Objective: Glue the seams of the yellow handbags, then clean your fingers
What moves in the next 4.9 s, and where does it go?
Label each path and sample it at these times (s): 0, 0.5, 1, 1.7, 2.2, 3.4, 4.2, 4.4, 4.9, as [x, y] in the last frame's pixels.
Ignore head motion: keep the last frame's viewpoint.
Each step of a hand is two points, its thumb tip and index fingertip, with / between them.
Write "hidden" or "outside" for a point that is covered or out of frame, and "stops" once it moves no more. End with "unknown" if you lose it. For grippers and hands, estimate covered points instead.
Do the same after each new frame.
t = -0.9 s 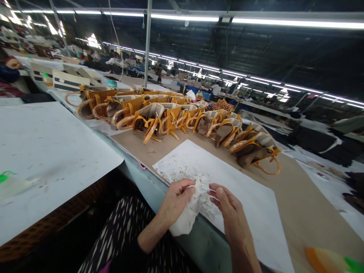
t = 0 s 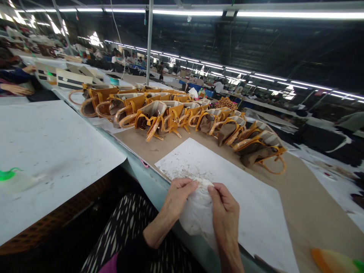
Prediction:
white wiping cloth: [199, 210] [200, 209] [203, 209] [202, 214] [199, 215] [192, 211] [198, 212] [195, 209] [192, 198]
left hand: [199, 182]/[196, 195] [195, 181]/[190, 196] [199, 184]/[197, 192] [205, 210]/[207, 209] [205, 208]/[204, 205] [195, 209]/[194, 207] [200, 214]/[201, 214] [199, 216]/[197, 215] [192, 182]/[191, 185]
right hand: [210, 187]/[207, 190] [215, 187]/[212, 191] [216, 184]/[212, 187] [221, 186]/[218, 190] [214, 185]/[211, 189] [242, 193]/[239, 201] [213, 194]/[211, 203] [212, 194]/[210, 203] [213, 196]/[205, 192]

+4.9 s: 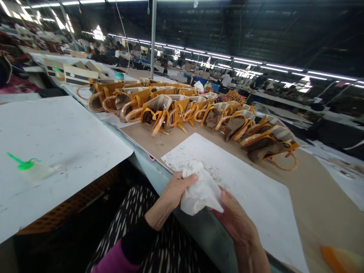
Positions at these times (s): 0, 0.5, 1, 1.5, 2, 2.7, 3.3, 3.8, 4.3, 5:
white wiping cloth: [199, 191] [196, 188] [200, 193] [198, 190] [202, 198] [214, 197] [215, 200] [226, 204] [218, 206] [230, 196]
left hand: [199, 176]/[199, 179] [192, 169]/[193, 167] [190, 168]/[188, 167] [191, 165]/[191, 165] [211, 192]/[210, 188] [204, 181]/[200, 185] [219, 207]/[216, 192] [211, 201]/[215, 203] [221, 200]/[218, 204] [214, 195]/[216, 194]
right hand: [222, 190]/[212, 186] [212, 185]/[210, 176] [215, 183]/[212, 187] [217, 185]/[212, 187] [209, 187]/[205, 189] [229, 185]/[225, 187] [230, 181]/[226, 184] [252, 186]/[249, 192] [237, 182]/[234, 191] [238, 185]/[234, 183]

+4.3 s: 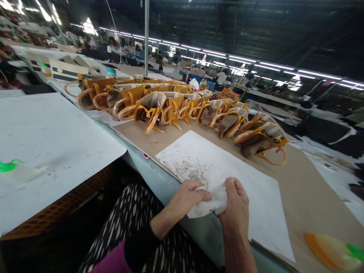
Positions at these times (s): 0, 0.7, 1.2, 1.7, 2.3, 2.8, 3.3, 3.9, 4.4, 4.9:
white wiping cloth: [210, 201] [222, 191] [190, 181] [200, 199] [231, 205] [216, 198] [205, 204] [208, 206] stops
left hand: [212, 195]/[210, 199] [206, 191]/[209, 189] [192, 177]/[194, 171] [195, 192]/[200, 183] [156, 155]/[191, 160] [153, 169]/[201, 166] [194, 221]/[207, 175] [234, 271]/[225, 181] outside/[224, 187] outside/[224, 183]
right hand: [228, 177]/[226, 186] [229, 180]/[226, 179] [197, 214]/[193, 200] [215, 185]/[210, 185] [238, 184]/[235, 188] [229, 192]/[227, 182] [208, 186]/[206, 184] [212, 185]/[211, 187] [210, 189]/[209, 194] [210, 188]/[210, 194]

